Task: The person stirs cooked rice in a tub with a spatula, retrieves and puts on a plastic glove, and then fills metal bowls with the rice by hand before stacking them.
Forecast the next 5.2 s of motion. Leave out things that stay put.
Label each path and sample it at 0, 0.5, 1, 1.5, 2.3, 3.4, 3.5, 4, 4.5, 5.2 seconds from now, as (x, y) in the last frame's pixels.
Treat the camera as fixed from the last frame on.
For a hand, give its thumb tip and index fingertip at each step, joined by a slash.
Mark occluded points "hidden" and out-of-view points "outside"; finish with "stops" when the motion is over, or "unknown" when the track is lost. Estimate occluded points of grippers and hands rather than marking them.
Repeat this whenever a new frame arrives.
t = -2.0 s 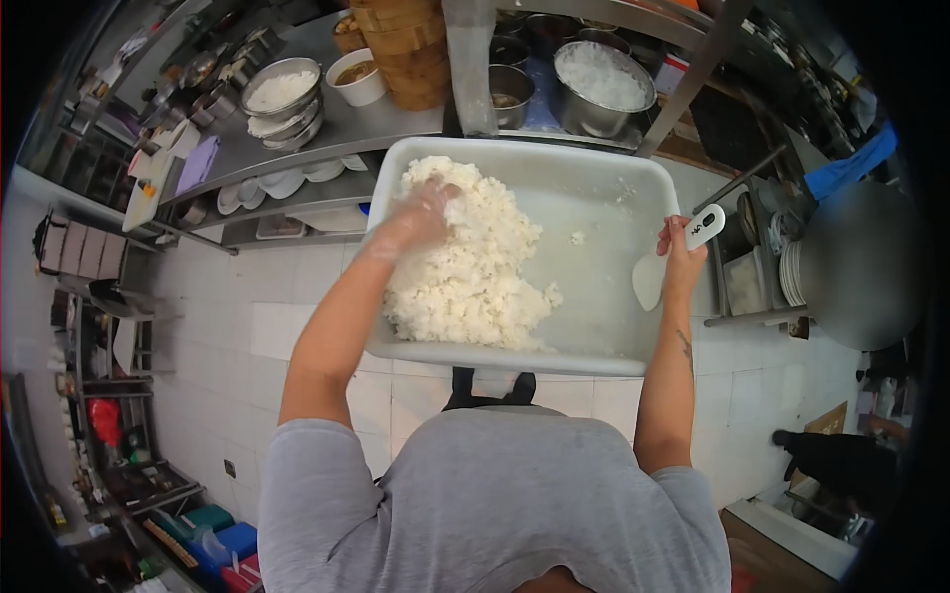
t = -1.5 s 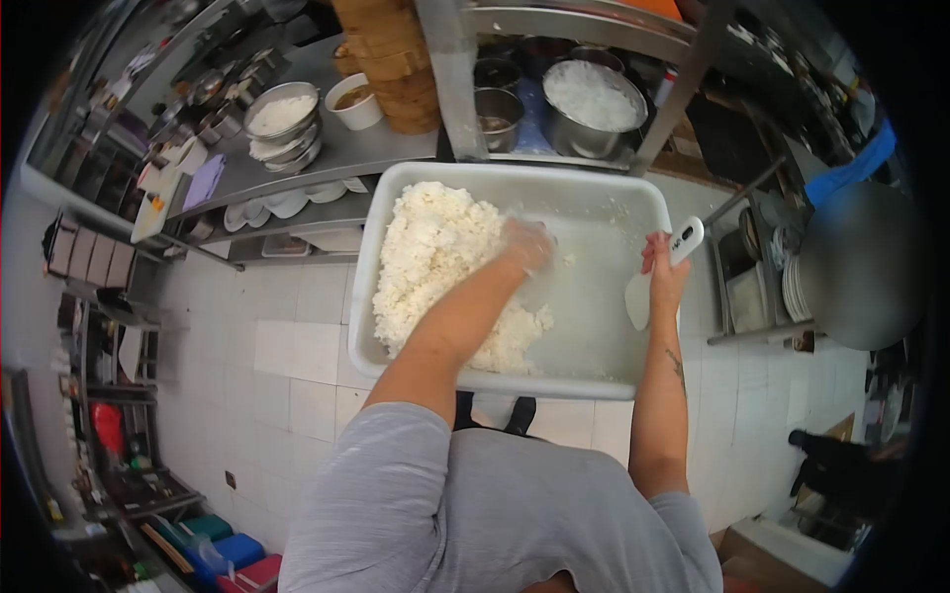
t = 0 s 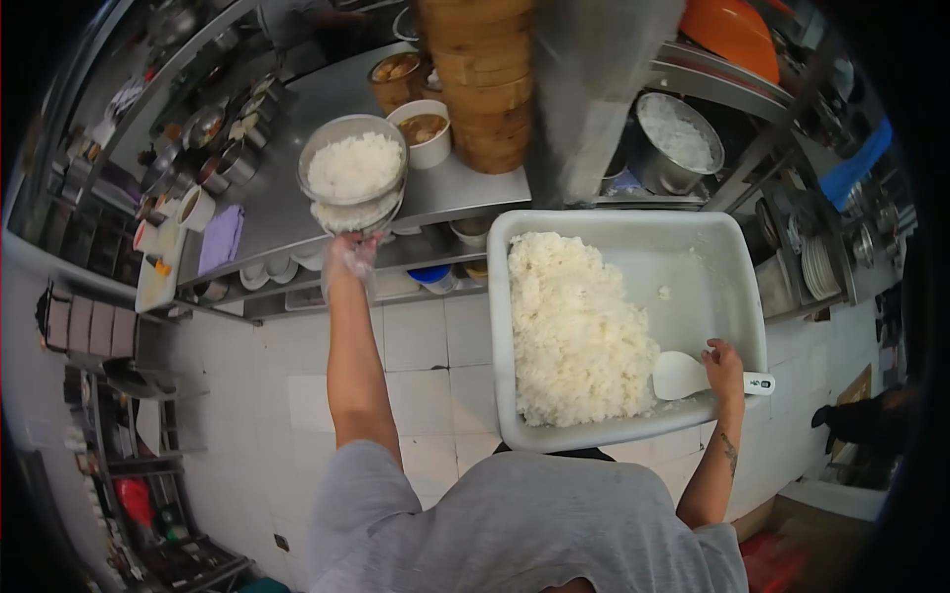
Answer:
white plastic rice spatula: (704, 380) (733, 379) (760, 381) stops
metal bowl of rice: (353, 163) (555, 193) (667, 244) (711, 280) (752, 244) (700, 278) (688, 303) stops
stack of metal rice bowls: (356, 216) (550, 297) (657, 295) (668, 290) stops
metal bowl with yellow residue: hidden hidden hidden hidden (712, 294) (655, 281) (668, 288) (729, 263) (727, 270) (658, 311)
shiny metal bowl: hidden hidden hidden hidden hidden hidden hidden (715, 311) (722, 298) (731, 280)
left hand: (355, 231)/(356, 223) (519, 274)/(533, 269) (638, 307)/(642, 299) (665, 332)/(664, 317) (685, 271)/(667, 259) (602, 308)/(595, 295) (616, 305)/(609, 287) (693, 265)/(674, 255) (615, 357)/(605, 314) (709, 343)/(697, 274)
right hand: (706, 355)/(710, 344) (732, 364)/(733, 348) (742, 379)/(740, 362) (743, 305)/(743, 296) (782, 267)/(787, 269) (744, 292)/(750, 281) (739, 286)/(741, 274) (771, 265)/(777, 260) (769, 279)/(775, 283) (690, 327)/(698, 325)

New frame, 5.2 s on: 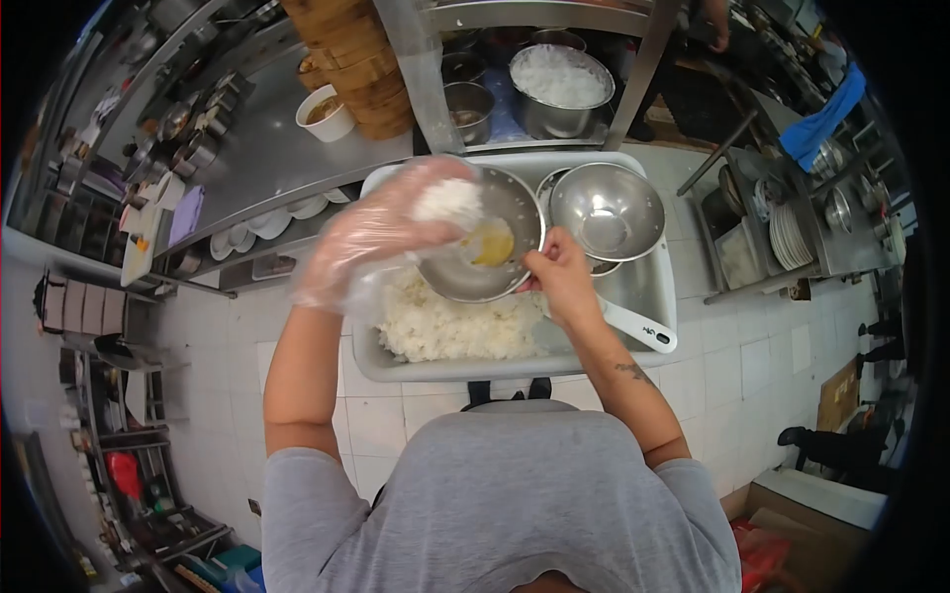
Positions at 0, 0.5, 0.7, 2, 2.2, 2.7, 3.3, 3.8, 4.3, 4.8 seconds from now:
metal bowl with yellow residue: (479, 237) (494, 281) (506, 292) (494, 283) (495, 288) (492, 287) (490, 287) (470, 275) (483, 290) outside
left hand: (466, 248)/(474, 184) (454, 235)/(458, 217) (447, 274)/(458, 259) (433, 248)/(417, 215) (420, 231)/(404, 203) (499, 286)/(506, 248) (445, 247)/(450, 228) (521, 315)/(524, 260) (461, 261)/(486, 244) (412, 256)/(402, 236)
right hand: (524, 254)/(536, 253) (537, 306)/(539, 298) (548, 315)/(555, 311) (538, 309)/(539, 300) (537, 310)/(540, 304) (532, 302)/(535, 296) (537, 295)/(539, 287) (521, 292)/(529, 290) (535, 290)/(551, 283) outside

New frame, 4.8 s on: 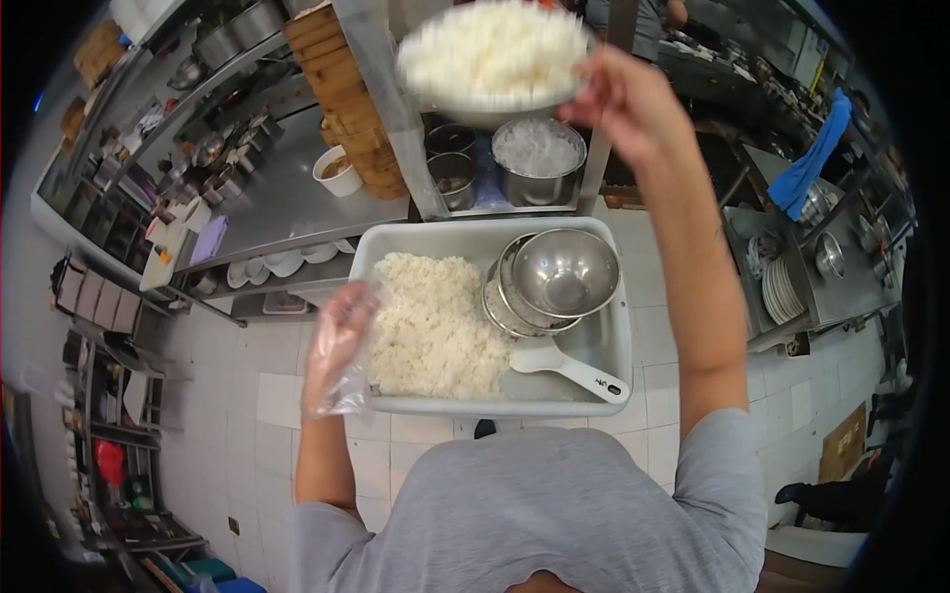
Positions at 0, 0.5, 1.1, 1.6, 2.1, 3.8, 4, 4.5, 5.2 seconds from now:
metal bowl with yellow residue: (496, 62) hidden hidden hidden hidden hidden (515, 24) (454, 284) (463, 299)

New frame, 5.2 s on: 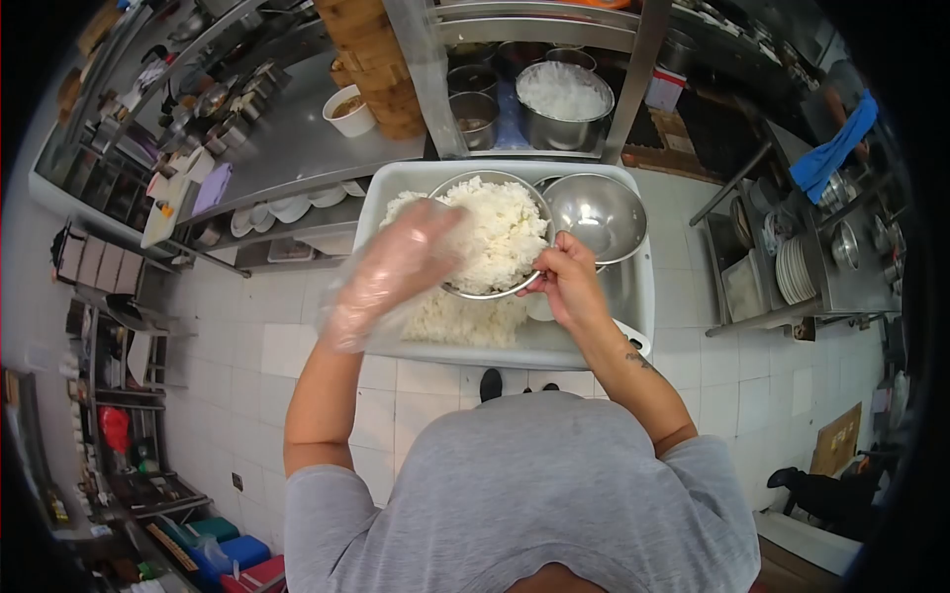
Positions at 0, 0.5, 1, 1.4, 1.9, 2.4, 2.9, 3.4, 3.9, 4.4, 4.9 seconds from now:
metal bowl of rice: (538, 234) (538, 234) (538, 234) (538, 234) (538, 234) (561, 216) (490, 179) (563, 202) (589, 215) (590, 207) (587, 190)
stack of metal rice bowls: (526, 236) (526, 236) (526, 236) (526, 236) (545, 238) (547, 236) (477, 212) (550, 230) (581, 231) stops
metal bowl with yellow residue: (488, 234) (489, 265) (510, 295) (643, 309) (671, 306) (668, 307) (576, 237) (567, 270) stops
shiny metal bowl: (595, 218) (595, 218) (595, 218) (595, 218) (595, 218) (592, 184) (526, 133) (598, 168) (628, 175) (620, 151) (621, 161)
left hand: (445, 253)/(452, 221) (403, 248)/(417, 230) (520, 295)/(540, 287) (522, 278)/(524, 290) (547, 262)/(558, 266) (539, 233)/(558, 240) (463, 206)/(481, 213) (534, 236)/(550, 235) (560, 248)/(569, 256) (556, 249)/(565, 250) (583, 284)/(586, 291)
right hand: (536, 257)/(550, 256) (538, 284)/(550, 281) (559, 312)/(568, 307) (690, 356)/(693, 347) (704, 359)/(710, 358) (697, 363)/(703, 362) (601, 266)/(610, 266) (602, 243)/(599, 242) (663, 191)/(662, 183) (652, 192)/(650, 175) (652, 203)/(656, 186)

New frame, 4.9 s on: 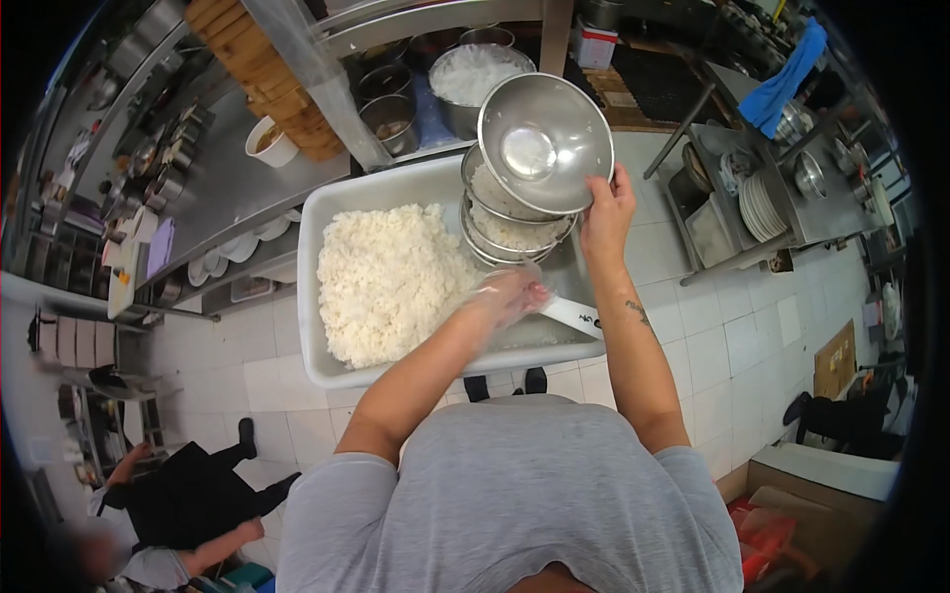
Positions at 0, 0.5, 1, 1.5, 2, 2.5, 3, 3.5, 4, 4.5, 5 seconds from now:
shiny metal bowl: (545, 144) (384, 231) (419, 311) (408, 297) (422, 292) (424, 287) (416, 289) (419, 280) (427, 283) (416, 292) (419, 285)
left hand: (536, 273)/(540, 280) (455, 263)/(449, 234) (390, 316)/(381, 283) (424, 287)/(423, 243) (391, 334)/(380, 299) (358, 294)/(349, 263) (399, 248)/(381, 220) (389, 280)/(389, 262) (360, 313)/(356, 281) (443, 323)/(464, 270) (409, 235)/(416, 214)
right hand: (591, 178)/(594, 158) (476, 252)/(460, 223) (489, 319)/(479, 281) (467, 294)/(463, 262) (472, 266)/(470, 258) (473, 262)/(473, 256) (472, 263)/(466, 263) (477, 259)/(471, 262) (476, 258)/(470, 258) (471, 265)/(460, 260) (476, 261)/(466, 265)

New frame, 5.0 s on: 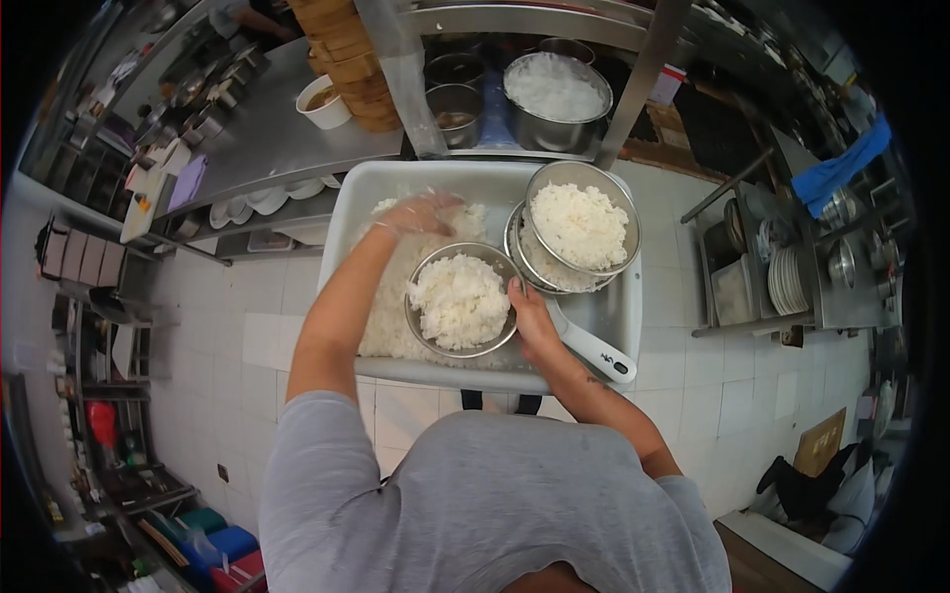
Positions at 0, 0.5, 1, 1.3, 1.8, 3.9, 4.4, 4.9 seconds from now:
left hand: (448, 231)/(460, 212) (421, 273)/(431, 256) (469, 319)/(485, 272) (427, 314)/(450, 277) (428, 319)/(440, 300) unknown
right hand: (513, 276)/(501, 276) (516, 279)/(503, 278) (511, 278)/(495, 274) (499, 283)/(484, 279) (497, 284)/(479, 286) unknown

